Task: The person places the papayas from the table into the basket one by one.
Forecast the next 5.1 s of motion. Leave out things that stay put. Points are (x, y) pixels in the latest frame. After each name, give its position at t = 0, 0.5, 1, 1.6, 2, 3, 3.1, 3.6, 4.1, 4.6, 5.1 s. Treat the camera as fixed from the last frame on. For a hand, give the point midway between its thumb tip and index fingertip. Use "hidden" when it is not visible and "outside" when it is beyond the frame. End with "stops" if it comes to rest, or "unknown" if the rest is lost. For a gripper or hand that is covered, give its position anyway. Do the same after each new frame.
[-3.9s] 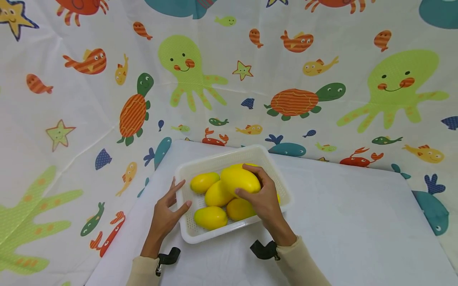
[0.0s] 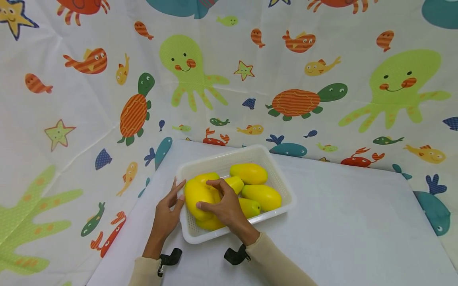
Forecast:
large yellow papaya: (199, 199) (199, 200) (199, 199) (199, 200) (199, 200) (199, 200) (199, 200) (199, 200) (203, 200) (209, 199) (218, 196)
white plastic basket: (235, 194) (235, 194) (235, 194) (235, 194) (235, 194) (235, 194) (235, 194) (236, 194) (241, 196) (248, 197) (257, 197)
left hand: (180, 189) (180, 189) (180, 189) (180, 189) (180, 188) (180, 189) (180, 189) (182, 188) (186, 186) (194, 182) (205, 178)
right hand: (197, 193) (198, 193) (198, 193) (211, 186) (237, 178) (270, 170) (271, 171) (275, 175) (283, 181) (291, 187) (305, 190)

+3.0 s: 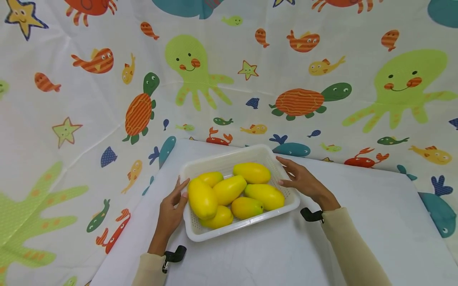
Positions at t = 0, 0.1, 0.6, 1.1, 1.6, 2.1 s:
large yellow papaya: (203, 199) (203, 199) (203, 199) (206, 198) (212, 197) (222, 194)
white plastic basket: (238, 193) (238, 193) (239, 193) (244, 195) (250, 196) (260, 196)
left hand: (184, 187) (184, 187) (185, 186) (190, 184) (198, 180) (208, 176)
right hand: (273, 170) (274, 171) (278, 175) (286, 180) (294, 186) (308, 190)

